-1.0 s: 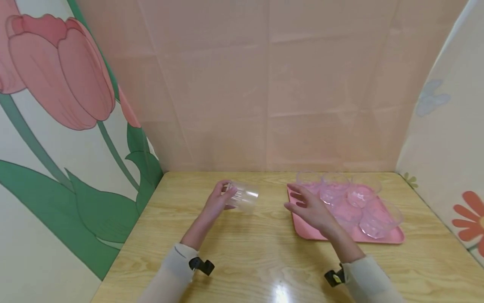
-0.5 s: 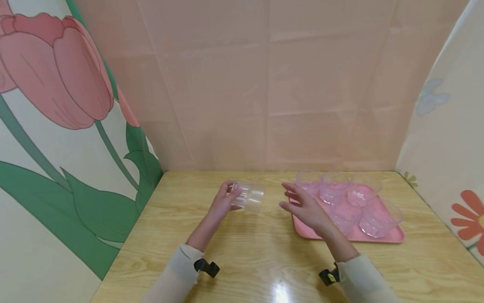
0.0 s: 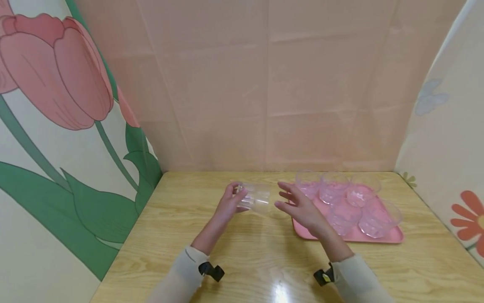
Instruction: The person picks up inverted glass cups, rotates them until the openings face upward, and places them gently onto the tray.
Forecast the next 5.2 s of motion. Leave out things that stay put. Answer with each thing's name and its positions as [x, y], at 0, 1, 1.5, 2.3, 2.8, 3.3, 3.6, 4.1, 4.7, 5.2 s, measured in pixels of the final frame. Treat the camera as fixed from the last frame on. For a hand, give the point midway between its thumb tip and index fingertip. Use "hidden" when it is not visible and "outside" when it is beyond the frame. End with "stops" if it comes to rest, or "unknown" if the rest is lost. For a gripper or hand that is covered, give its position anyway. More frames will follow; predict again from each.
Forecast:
clear glass cup: [254, 199] [260, 200] [262, 200] [263, 201] [268, 202] [274, 206] [279, 208] [289, 211] [299, 211] [304, 212]
left hand: [253, 187] [260, 189] [262, 189] [265, 191] [265, 192] [261, 192] [260, 192] [256, 193] [251, 191] [246, 191]
right hand: [286, 193] [280, 193] [280, 193] [281, 193] [284, 195] [288, 196] [292, 198] [299, 201] [308, 202] [311, 204]

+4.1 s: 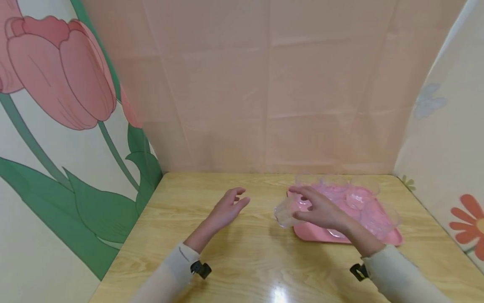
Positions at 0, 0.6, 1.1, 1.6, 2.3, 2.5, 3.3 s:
clear glass cup: [290, 211] [300, 211] [304, 212] [306, 214] [308, 216] [308, 217] hidden
left hand: [257, 193] [252, 191] [247, 192] [241, 192] stops
right hand: [300, 202] [309, 202] [312, 205] [312, 207] [311, 210] [310, 210] unknown

